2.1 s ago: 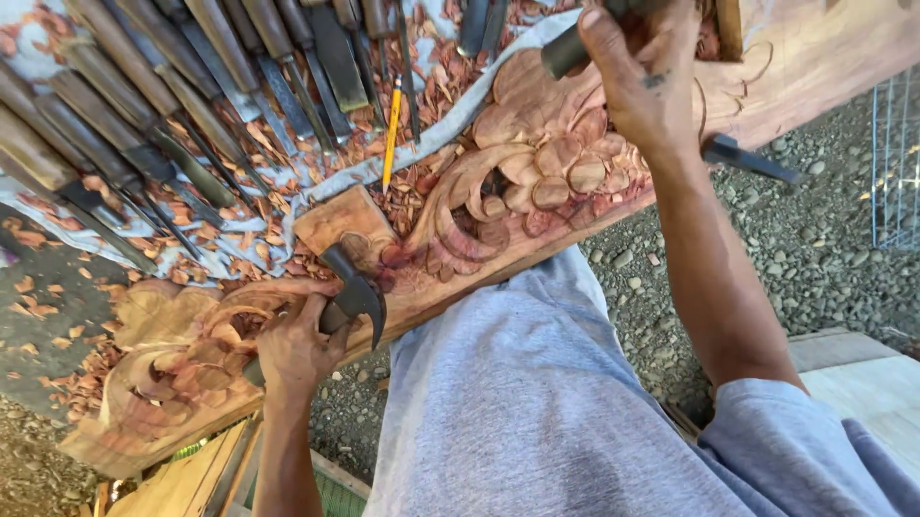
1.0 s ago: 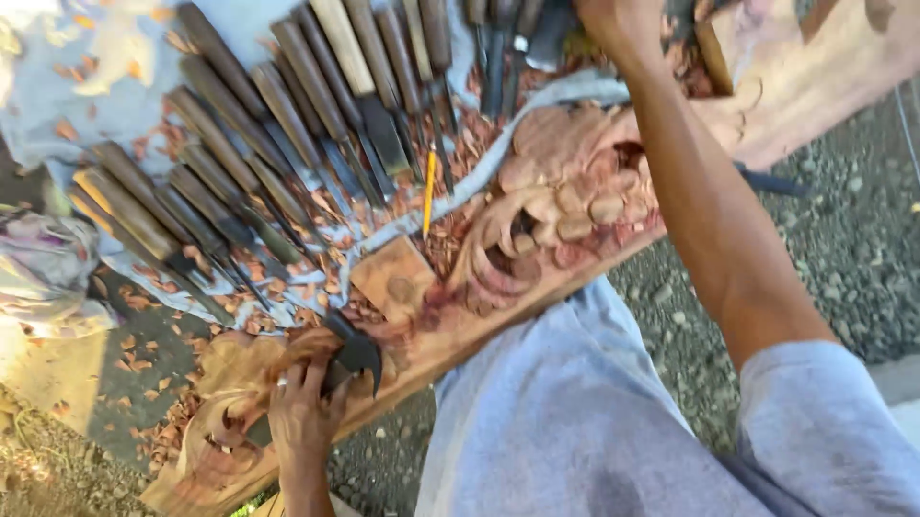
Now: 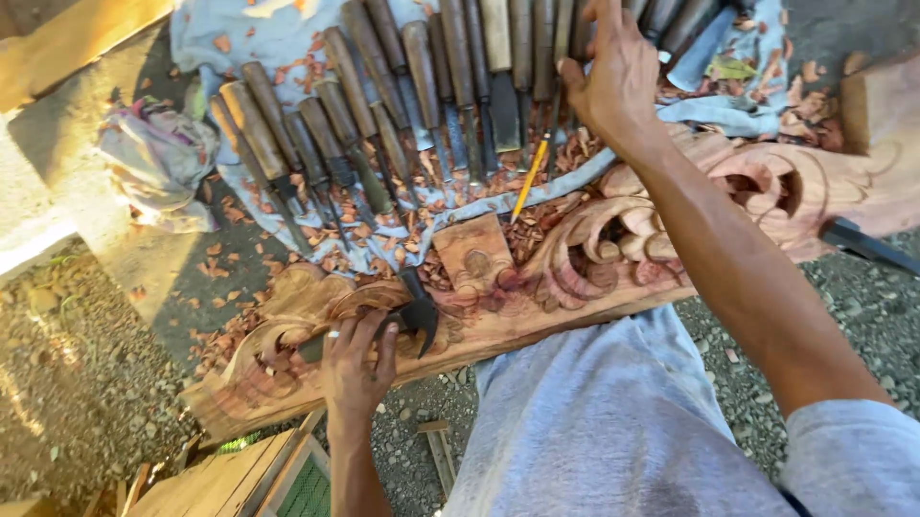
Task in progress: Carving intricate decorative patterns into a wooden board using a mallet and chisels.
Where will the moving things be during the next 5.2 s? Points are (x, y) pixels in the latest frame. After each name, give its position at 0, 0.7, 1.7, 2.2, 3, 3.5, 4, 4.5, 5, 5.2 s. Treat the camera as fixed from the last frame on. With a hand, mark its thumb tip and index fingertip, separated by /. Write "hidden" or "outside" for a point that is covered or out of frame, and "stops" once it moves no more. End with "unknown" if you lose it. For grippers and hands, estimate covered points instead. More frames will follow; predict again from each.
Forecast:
claw hammer: (374, 330) (406, 289) stops
brown-handled wide gouge: (581, 50) (507, 261) (587, 256) (578, 265) (572, 265) (569, 272) (577, 286) (577, 267) (573, 279) (578, 273)
left hand: (391, 324)/(381, 309) (396, 306)/(429, 242) (569, 283)/(573, 283) (580, 280)/(572, 289) (581, 281)/(580, 281) (568, 292)/(577, 286) (574, 299)/(585, 294) (573, 297)/(582, 287) (575, 303)/(583, 294) (565, 307)/(583, 293)
right hand: (562, 61)/(587, 20) (512, 273)/(494, 249) (564, 291)/(579, 252) (575, 301)/(580, 249) (575, 290)/(580, 244) (579, 287)/(581, 250) (604, 274)/(591, 265) (590, 258)/(577, 254) (580, 257)/(581, 269) (586, 256)/(585, 262)

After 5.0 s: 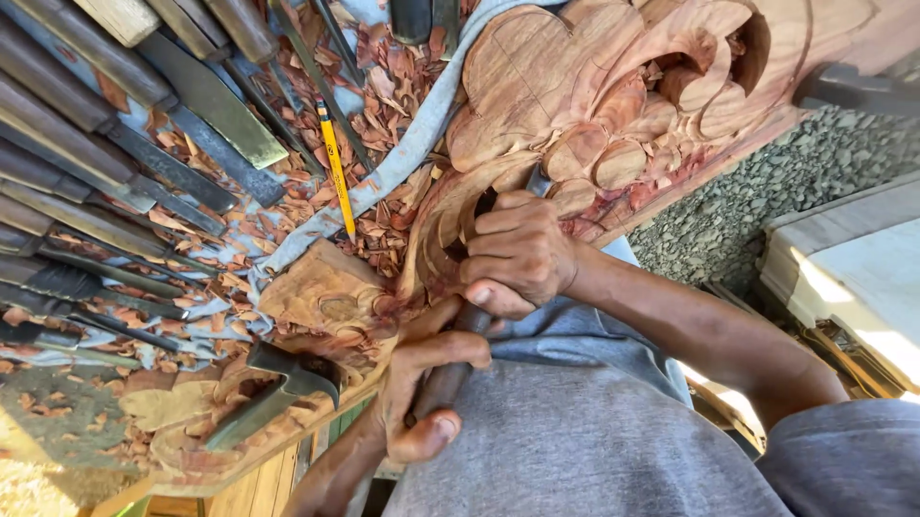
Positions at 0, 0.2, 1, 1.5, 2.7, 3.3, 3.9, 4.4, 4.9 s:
brown-handled wide gouge: (474, 313) (472, 318) (458, 304) (462, 301) (518, 382) (627, 337) (615, 348) outside outside
left hand: (458, 425)/(482, 361) (450, 421)/(486, 349) (423, 423)/(457, 358) (428, 425)/(461, 360) (448, 495)/(509, 413) (562, 223)/(555, 180) (560, 235)/(566, 200) (583, 267)/(587, 224) (589, 259)/(573, 202)
right hand: (471, 282)/(488, 273) (476, 287)/(487, 273) (476, 358)/(458, 268) (473, 354)/(461, 273) (519, 411)/(531, 335) (638, 334)/(626, 315) (635, 342)/(620, 316) (489, 42)/outside outside

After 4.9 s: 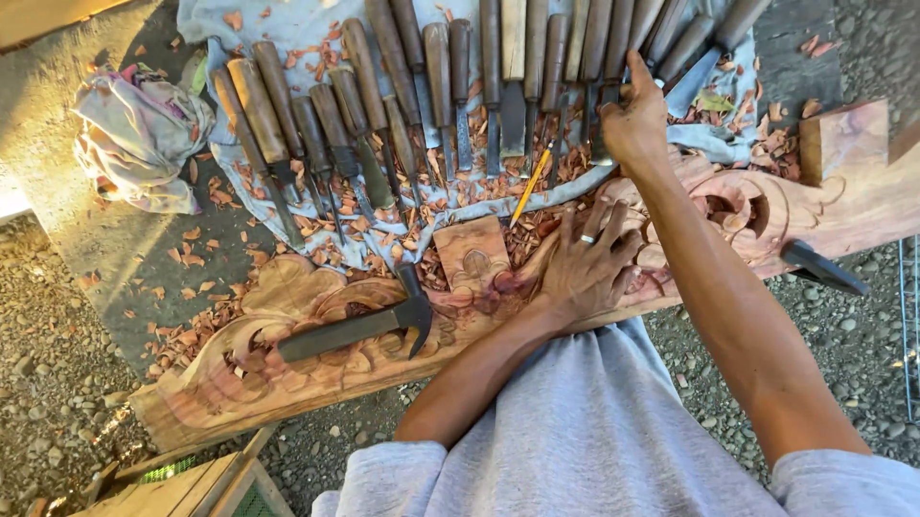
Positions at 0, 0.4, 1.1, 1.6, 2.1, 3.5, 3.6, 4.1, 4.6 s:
brown-handled wide gouge: (612, 65) (614, 90) hidden hidden hidden hidden hidden hidden hidden
dark brown-handled gouge: hidden hidden (619, 151) (617, 266) (593, 252) (605, 249) stops
left hand: (633, 273)/(634, 237) (637, 276)/(637, 236) (633, 287)/(636, 254) (584, 237)/(600, 236) (604, 257)/(606, 242) (622, 246)/(619, 235) (621, 240)/(619, 230) (621, 244)/(623, 230) (616, 245)/(617, 234)
right hand: (612, 112)/(636, 51) (613, 112)/(641, 53) (618, 134)/(618, 126) (618, 265)/(627, 252) (574, 268)/(587, 245) (586, 265)/(597, 249) (588, 263)/(599, 248) (592, 260)/(600, 246) (595, 258)/(609, 248)

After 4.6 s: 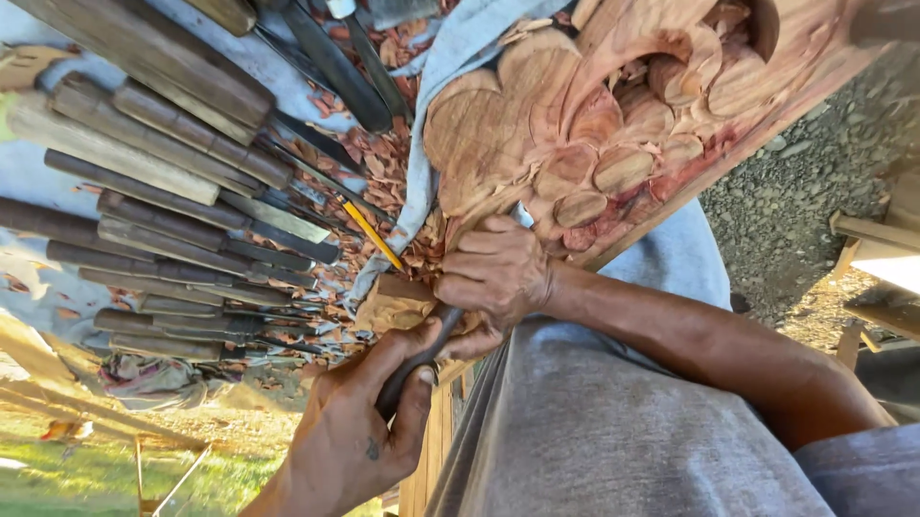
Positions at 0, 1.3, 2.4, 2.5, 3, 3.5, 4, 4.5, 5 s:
claw hammer: (397, 375) (397, 375) (397, 375) (397, 375) (397, 375) (397, 375) (397, 375) (410, 358) (448, 359)
dark brown-handled gouge: (443, 323) (450, 325) (697, 454) (702, 462) (480, 480) (127, 293) (161, 412) outside outside
wooden-handled chisel with pale worn end: (194, 248) (194, 248) (194, 248) (194, 248) (194, 248) (194, 248) (214, 232) (360, 323) (862, 178)
left hand: (422, 378)/(428, 334) (435, 369)/(436, 324) (611, 298)/(591, 260) (609, 308)/(589, 272) (554, 308)/(525, 300) (545, 266)/(502, 238) (559, 334)/(531, 305) (429, 426)/(387, 413) (445, 417)/(413, 401)
right hand: (442, 349)/(463, 297) (448, 341)/(473, 294) (714, 396)/(717, 392) (715, 396)/(723, 390) (577, 331)/(580, 286) (230, 215)/(155, 154) (268, 305)/(266, 285) (366, 418)/(370, 397) (653, 250)/(665, 241)

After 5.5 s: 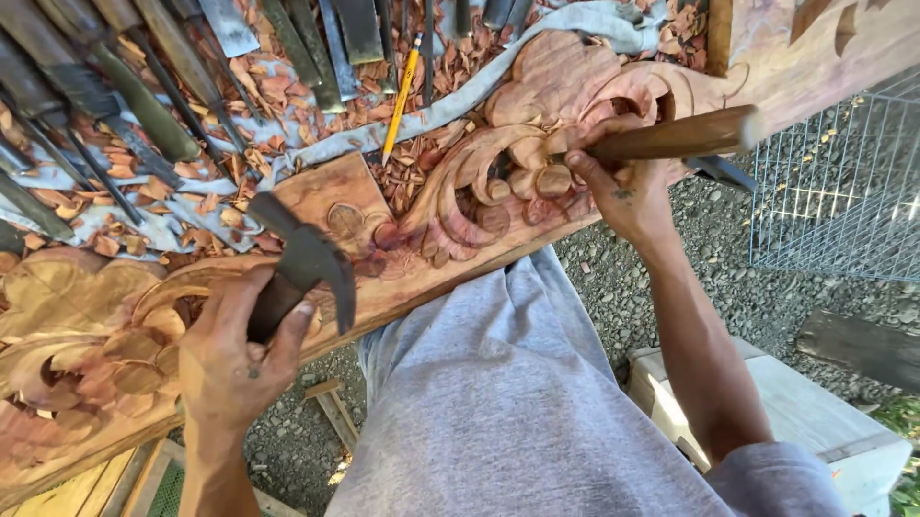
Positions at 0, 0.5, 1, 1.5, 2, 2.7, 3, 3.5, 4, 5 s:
claw hammer: (276, 302) (473, 218) (581, 191) (597, 130) (602, 125) (589, 133) (322, 305) (274, 311) (206, 360) outside
wooden-handled chisel with pale worn end: (647, 141) (636, 164) hidden hidden hidden (701, 241) outside outside hidden hidden
left hand: (307, 305)/(274, 270) (490, 269)/(474, 182) (574, 228)/(612, 154) (606, 177)/(629, 46) (796, 231)/(840, 165) (602, 184)/(625, 82) (342, 312)/(320, 269) (286, 327)/(253, 299) (197, 362)/(182, 343) (18, 312)/outside
right hand: (572, 159)/(595, 138) (567, 162)/(578, 146) (607, 155)/(614, 142) (596, 182)/(613, 172) (592, 193)/(608, 185) (607, 195)/(623, 190) (435, 70)/(460, 40) (242, 22)/outside (569, 35)/(565, 29) (566, 103)/(564, 87)

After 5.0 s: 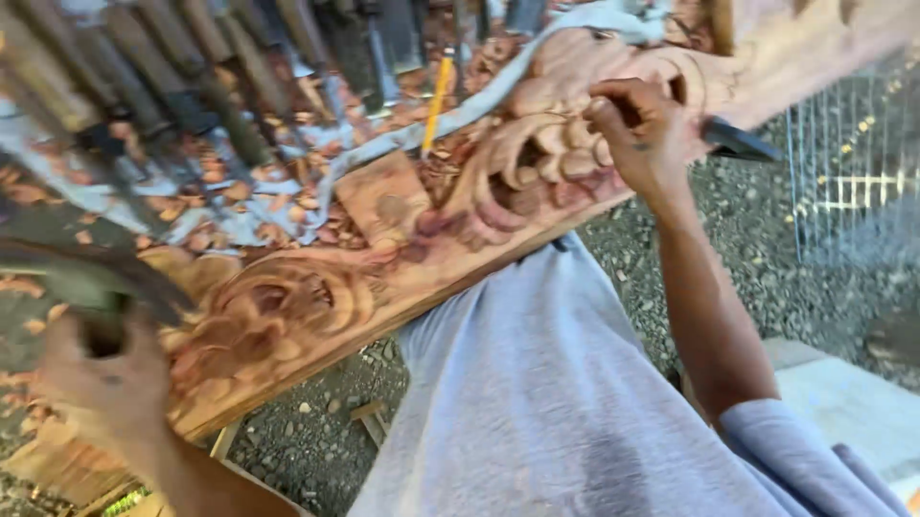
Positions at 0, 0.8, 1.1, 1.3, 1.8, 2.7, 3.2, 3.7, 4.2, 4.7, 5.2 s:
claw hammer: (98, 309) (304, 301) (311, 308) (316, 304) (315, 309) (324, 305) (343, 327) (305, 294) (274, 351) (166, 494) (201, 448)
left hand: (134, 310)/(111, 322) (341, 288)/(299, 287) (347, 294)/(304, 287) (351, 293)/(307, 288) (351, 295)/(304, 291) (363, 293)/(318, 287) (373, 313)/(340, 291) (328, 295)/(321, 291) (323, 323)/(310, 335) (193, 495)/(209, 460) (222, 427)/(229, 410)
right hand: (597, 98)/(594, 86) (554, 26)/(560, 21) outside outside outside (347, 160)/(330, 140) (391, 262)/(387, 251) outside outside outside outside

